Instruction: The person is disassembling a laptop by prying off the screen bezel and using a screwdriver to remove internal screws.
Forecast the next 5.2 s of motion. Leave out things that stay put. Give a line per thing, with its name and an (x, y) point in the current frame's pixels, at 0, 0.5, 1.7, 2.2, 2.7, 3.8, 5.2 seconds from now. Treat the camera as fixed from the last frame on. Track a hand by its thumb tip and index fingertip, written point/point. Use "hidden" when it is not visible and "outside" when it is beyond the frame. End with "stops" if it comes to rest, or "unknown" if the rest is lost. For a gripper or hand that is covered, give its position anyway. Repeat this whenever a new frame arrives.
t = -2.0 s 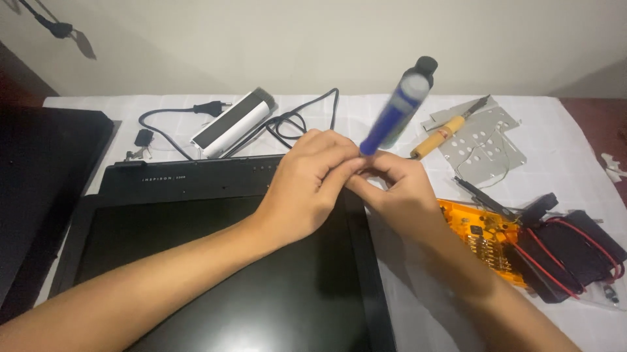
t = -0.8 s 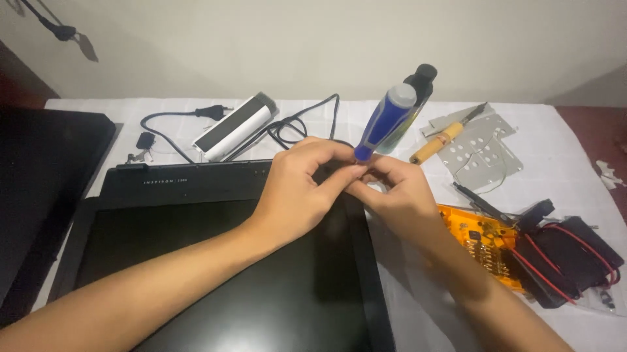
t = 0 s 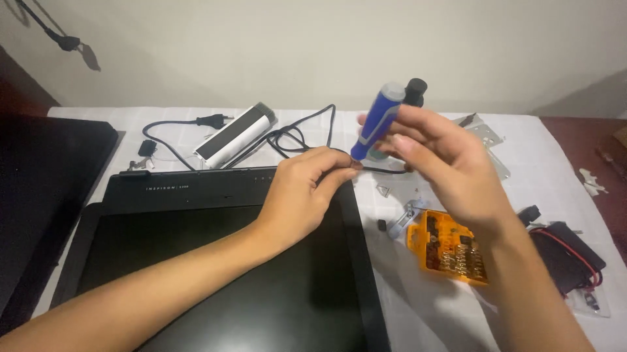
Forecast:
blue and grey screwdriver: (375, 125) (362, 120) (373, 116) (367, 128) (354, 120) (466, 210) (487, 197)
left hand: (354, 169)/(360, 170) (346, 169)/(352, 171) (350, 173)/(353, 178) (352, 182)/(362, 163) (348, 184)/(354, 175) (352, 187)/(335, 193) (351, 186)/(341, 186)
right hand: (396, 140)/(374, 109) (348, 144)/(361, 124) (344, 146)/(352, 124) (332, 152)/(357, 146) (325, 141)/(358, 140) (458, 230)/(457, 237) (465, 217)/(472, 214)

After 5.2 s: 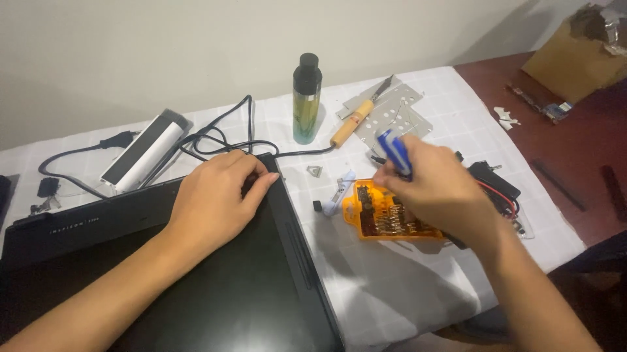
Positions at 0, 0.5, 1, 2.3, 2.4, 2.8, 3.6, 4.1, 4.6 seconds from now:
blue and grey screwdriver: (396, 156) (375, 169) (365, 179) (385, 173) (375, 177) (368, 183) (364, 182) (369, 184) (370, 183)
laptop screen panel with black bezel: (162, 305) (162, 305) (156, 333) (152, 306) (150, 305) (150, 305) (150, 312) stops
left hand: (268, 176)/(262, 178) (268, 177)/(262, 179) (280, 245)/(264, 196) (218, 183)/(209, 160) (220, 183)/(210, 159) (223, 185)/(213, 161) (220, 188)/(214, 165) stops
right hand: (380, 180)/(387, 175) (369, 199)/(379, 187) (359, 186)/(380, 187) (376, 187)/(380, 185) (375, 200)/(380, 193) (368, 202)/(373, 183) (364, 200)/(366, 177) (366, 199)/(369, 187) (367, 199)/(368, 186)

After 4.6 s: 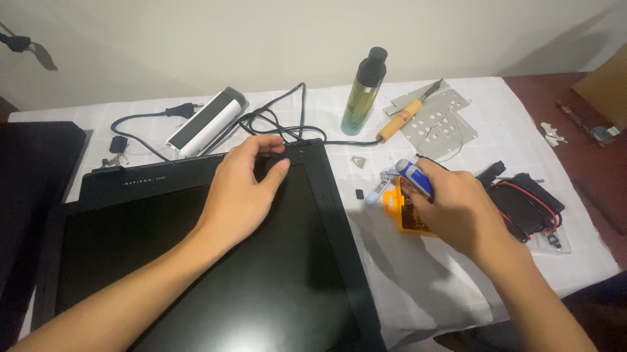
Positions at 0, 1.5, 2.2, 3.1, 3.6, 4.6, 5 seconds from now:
blue and grey screwdriver: (415, 179) (283, 126) (290, 129) (276, 81) (238, 77) (211, 89) (194, 95)
left hand: (282, 164)/(277, 144) (220, 161)/(224, 151) (226, 177)/(231, 166) (225, 183)/(230, 169) (224, 182)/(225, 164) (228, 155)/(234, 158) (229, 154)/(224, 161)
right hand: (411, 194)/(412, 181) (259, 98)/(262, 126) (294, 92)/(278, 116) (271, 63)/(266, 63) (228, 70)/(225, 62) (186, 70)/(162, 31) (158, 92)/(131, 35)

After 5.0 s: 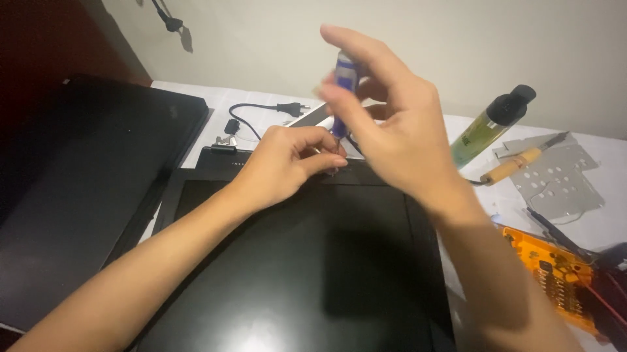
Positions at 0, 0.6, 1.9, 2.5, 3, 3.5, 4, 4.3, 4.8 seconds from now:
blue and grey screwdriver: (343, 98) (351, 94) (354, 100) (355, 98) (352, 106) (348, 104) (346, 100) (341, 103) (411, 95)
left hand: (345, 160)/(337, 165) (342, 159)/(345, 164) (350, 167)/(336, 161) (342, 157)/(352, 161) (345, 158)/(346, 159) (344, 155)/(339, 172) (337, 157)/(330, 166) (340, 162)/(338, 157) (516, 297)/(480, 274)
right hand: (327, 90)/(325, 35) (315, 111)/(347, 84) (313, 104)/(353, 69) (310, 112)/(342, 68) (335, 94)/(337, 52) (339, 96)/(323, 35) (345, 93)/(329, 38) (331, 108)/(336, 61) (387, 101)/(432, 41)

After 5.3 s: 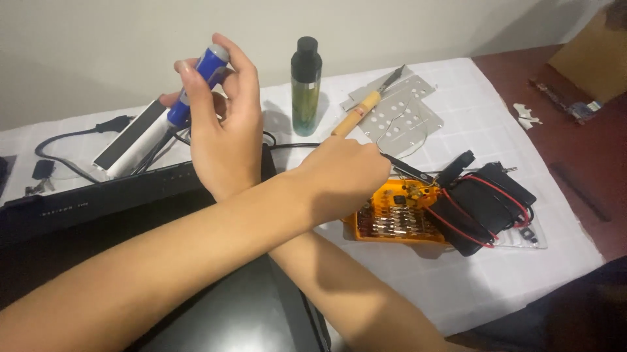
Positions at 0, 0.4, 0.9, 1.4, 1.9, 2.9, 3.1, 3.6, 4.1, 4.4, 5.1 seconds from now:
blue and grey screwdriver: (196, 90) (194, 92) (192, 99) (213, 118) (124, 166) (87, 179) (42, 187) (46, 202) (61, 236) (70, 210) (142, 233)
laptop screen panel with black bezel: (162, 298) (162, 298) (162, 298) (162, 298) (162, 298) (162, 298) (162, 298) (162, 298) (162, 298) (162, 298) (152, 322)
left hand: (348, 173)/(353, 190) (349, 174)/(354, 192) (348, 183)/(355, 196) (286, 133)/(252, 105) (30, 204)/(28, 209) outside/(9, 213) (10, 251)/(3, 219) (21, 265)/(20, 217) (24, 265)/(21, 217) (25, 265)/(19, 218) (38, 238)/(61, 220)
right hand: (187, 70)/(211, 39) (189, 73)/(209, 44) (186, 78)/(207, 49) (188, 79)/(193, 68) (53, 193)/(67, 163) (43, 212)/(50, 186) (27, 212)/(13, 200) (58, 217)/(39, 206) (75, 234)/(36, 235) (85, 213)/(56, 212) (150, 234)/(107, 217)

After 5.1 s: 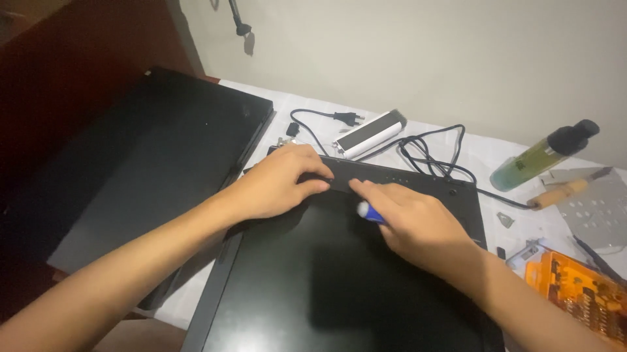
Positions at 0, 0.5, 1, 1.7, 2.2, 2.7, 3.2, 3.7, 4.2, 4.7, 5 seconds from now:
blue and grey screwdriver: (376, 213) (415, 92) (371, 110) (356, 108) (355, 110) (366, 118) (357, 119) (380, 139) (378, 123) (366, 116) (371, 122)
laptop screen panel with black bezel: (343, 284) (355, 290) (352, 273) stops
left hand: (326, 185)/(330, 177) (332, 182)/(342, 171) (351, 167)/(348, 167) (345, 168)/(345, 167) (348, 167)/(349, 170) (352, 168)/(345, 168) (349, 166)/(353, 169) (346, 173)/(350, 176) (345, 168)/(360, 167) (346, 167)/(344, 166) (344, 166)/(355, 164)
right hand: (379, 216)/(358, 189) (406, 48)/(392, 88) (380, 60)/(367, 89) (372, 79)/(335, 75) (364, 108)/(354, 65) (359, 111)/(354, 70) (361, 120)/(347, 73) (359, 147)/(334, 98) (345, 147)/(350, 112) (358, 129)/(339, 97) (346, 145)/(376, 117)

